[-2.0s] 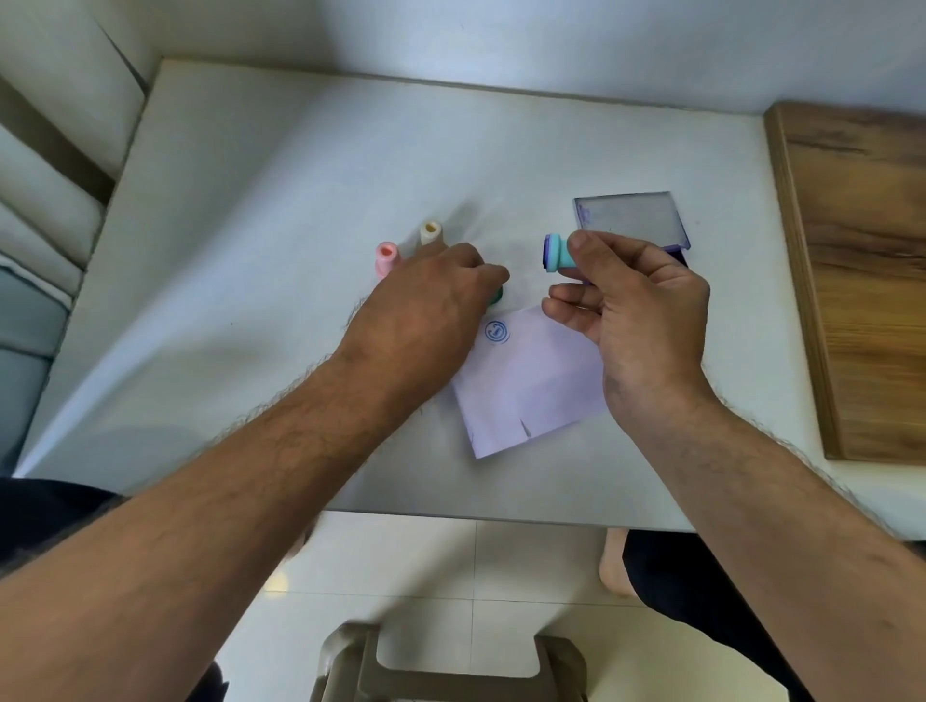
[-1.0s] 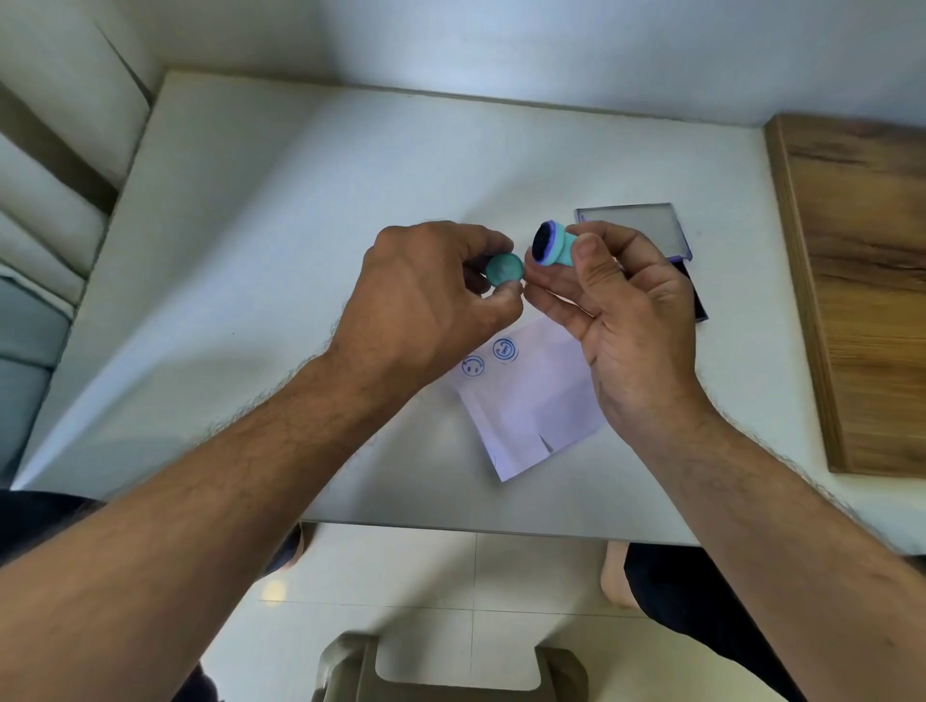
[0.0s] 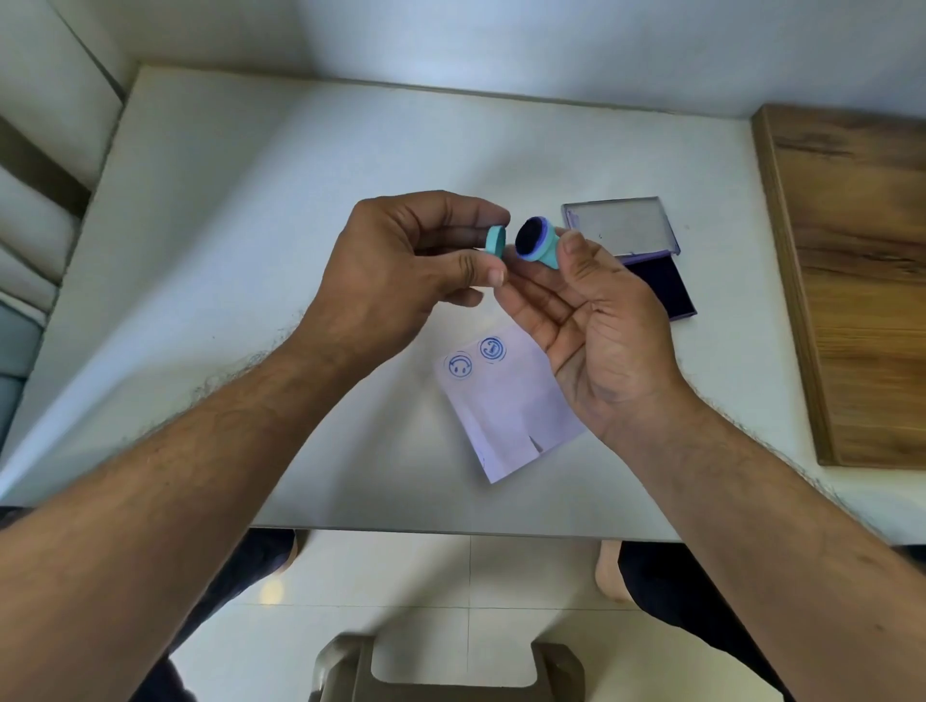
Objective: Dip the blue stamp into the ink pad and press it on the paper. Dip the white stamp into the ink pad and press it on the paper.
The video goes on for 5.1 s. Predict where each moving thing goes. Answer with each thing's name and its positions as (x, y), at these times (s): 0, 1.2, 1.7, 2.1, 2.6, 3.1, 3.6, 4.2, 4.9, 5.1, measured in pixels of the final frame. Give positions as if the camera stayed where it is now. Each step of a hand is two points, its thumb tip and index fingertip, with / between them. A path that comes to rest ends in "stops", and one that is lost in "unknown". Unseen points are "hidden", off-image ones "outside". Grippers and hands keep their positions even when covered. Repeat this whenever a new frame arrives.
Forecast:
turquoise blue stamp: (540, 243) (522, 255) (514, 251) (503, 251) (501, 245) (508, 249) (498, 231) (487, 243) stops
turquoise stamp cap: (495, 242) (496, 246) (491, 244) (479, 242) (483, 234) (490, 260) hidden hidden hidden hidden
white stamp: (414, 251) (414, 251) (414, 251) (414, 251) (414, 251) (414, 251) (414, 251) (415, 259) (498, 250) (500, 259)
left hand: (498, 271)/(501, 221) (499, 268)/(501, 224) (498, 275)/(495, 223) (494, 276)/(495, 215) (489, 253)/(487, 195) (425, 190)/(443, 161) (407, 181)/(428, 156) (392, 173)/(416, 149) (521, 305)/(515, 222) (501, 284)/(509, 224)
right hand: (560, 237)/(529, 237) (520, 278)/(540, 240) (524, 261)/(529, 242) (524, 230)/(493, 271) (520, 234)/(486, 254) (508, 246)/(514, 216) (480, 228)/(483, 178) (416, 246)/(432, 235) (511, 245)/(498, 262) (509, 251)/(494, 277)

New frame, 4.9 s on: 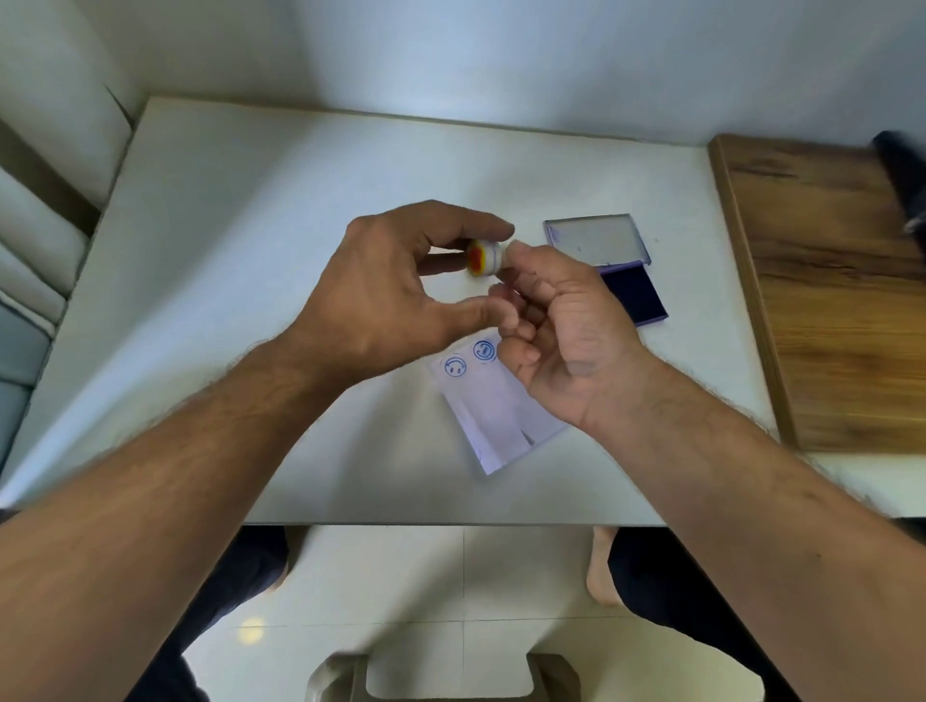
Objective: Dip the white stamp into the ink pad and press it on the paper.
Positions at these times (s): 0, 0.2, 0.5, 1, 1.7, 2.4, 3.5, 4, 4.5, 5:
white stamp: (492, 258) (494, 266) (493, 242) (475, 237) (493, 249) (515, 237) (632, 270) (604, 303) (611, 303) (604, 303)
white stamp cap with heart sticker: (476, 259) (483, 266) (481, 241) (462, 232) (471, 247) (463, 310) hidden (465, 293) (465, 293) hidden
left hand: (513, 307)/(505, 234) (494, 290)/(500, 237) (492, 265)/(492, 211) (474, 252)/(471, 208) (475, 258)/(465, 247) (477, 311)/(464, 286) (546, 328)/(537, 281) (545, 359)/(525, 293) (532, 375)/(515, 308) (523, 373)/(500, 326)
right hand: (502, 255)/(491, 271) (500, 261)/(487, 284) (502, 239)/(483, 246) (491, 228)/(473, 247) (504, 247)/(504, 237) (516, 246)/(524, 232) (630, 265)/(649, 254) (606, 295)/(606, 282) (604, 292)/(630, 306) (598, 293)/(599, 281)

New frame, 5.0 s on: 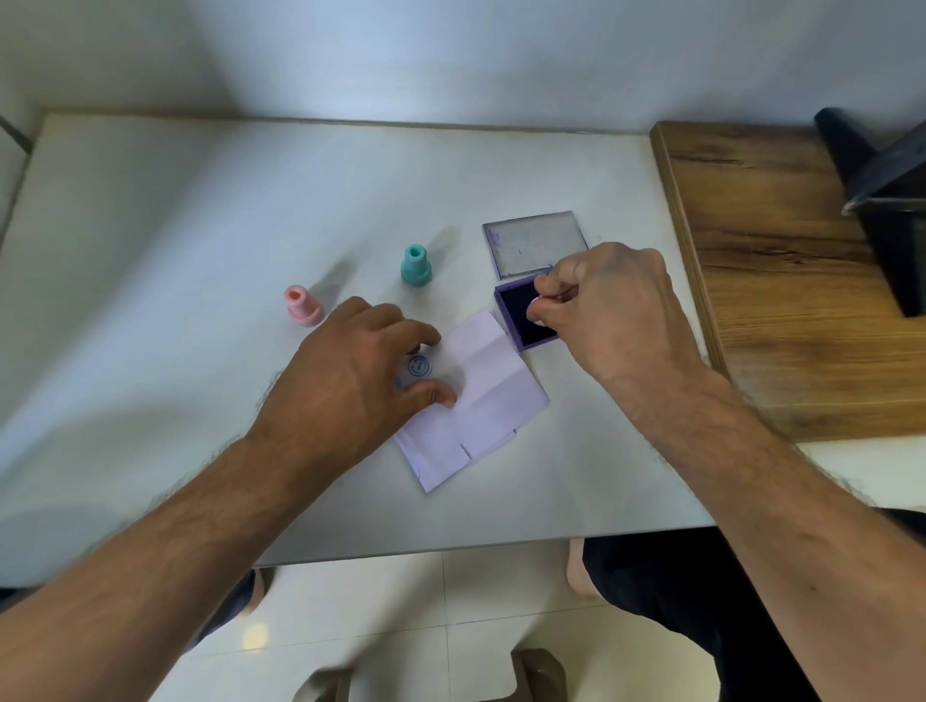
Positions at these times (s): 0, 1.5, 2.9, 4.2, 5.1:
white stamp: (540, 310) (442, 349) (446, 288) (471, 242) (430, 264)
white stamp cap with heart sticker: hidden hidden hidden (380, 316) (405, 245)
left hand: (460, 389)/(437, 340) (418, 383)/(420, 312) (378, 316)/(407, 290) (405, 298)/(424, 268) (397, 251)/(413, 231)
right hand: (536, 298)/(539, 284) (452, 348)/(440, 336) (450, 275)/(457, 258) (475, 260)/(477, 228) (440, 278)/(437, 243)

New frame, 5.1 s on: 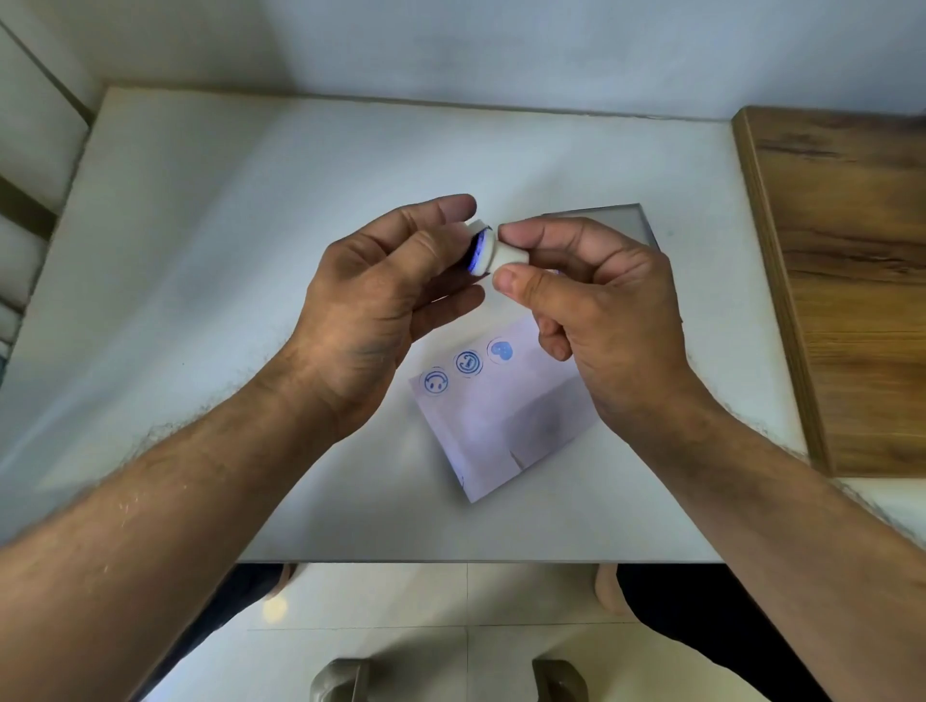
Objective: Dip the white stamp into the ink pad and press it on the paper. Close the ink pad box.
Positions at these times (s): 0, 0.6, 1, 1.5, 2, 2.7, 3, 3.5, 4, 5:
white stamp: (495, 253) (498, 254) (493, 257) (489, 255) (425, 274) hidden hidden hidden (417, 260) (417, 260)
white stamp cap with heart sticker: (473, 230) (475, 248) (472, 252) (471, 260) hidden hidden hidden hidden hidden hidden
ink pad box with hinged lid: (615, 221) (615, 221) (615, 221) (615, 221) (615, 221) (615, 221) (615, 221) (615, 221) (718, 277) (719, 268)
left hand: (461, 237)/(478, 216) (458, 258)/(490, 240) (464, 264)/(480, 243) (479, 293)/(478, 241) (383, 229)/(403, 180) (409, 265)/(434, 214) (506, 296)/(547, 258) (591, 212)/(596, 184) (577, 234)/(568, 197) (577, 230)/(560, 200)
right hand: (505, 270)/(505, 231) (499, 269)/(514, 233) (503, 266)/(506, 242) (505, 244)/(496, 220) (419, 267)/(420, 227) (493, 264)/(504, 219) (624, 303)/(643, 250) (602, 304)/(678, 243) (568, 319)/(668, 235) (581, 313)/(657, 248)

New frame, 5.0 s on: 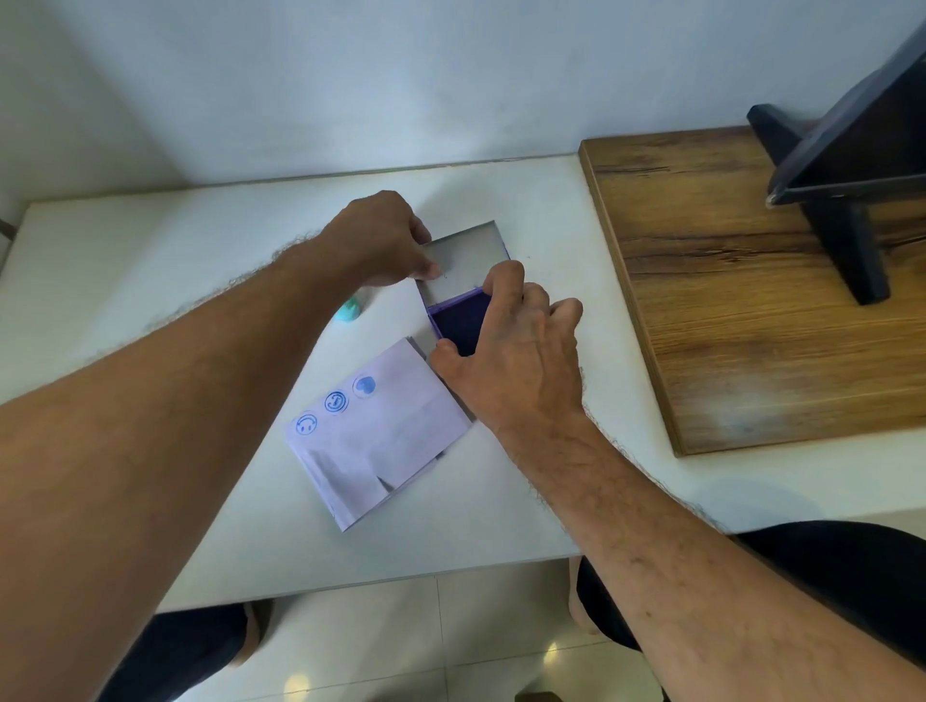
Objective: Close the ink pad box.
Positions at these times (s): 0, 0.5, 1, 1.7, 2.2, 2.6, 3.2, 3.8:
ink pad box with hinged lid: (466, 291) (467, 290) (487, 324) (480, 311) (475, 313) stops
left hand: (438, 268)/(425, 244) (438, 271)/(443, 265) (462, 345)/(470, 290) (462, 352)/(464, 271) (462, 346)/(458, 285) (452, 338)/(455, 295) (455, 334)/(449, 303) (450, 322)/(451, 309)
right hand: (441, 340)/(497, 274) (438, 343)/(496, 274) (508, 343)/(540, 260) (495, 330)/(481, 273) (500, 330)/(482, 304) (493, 325)/(491, 293) (486, 320)/(491, 306) (492, 317)/(492, 306)

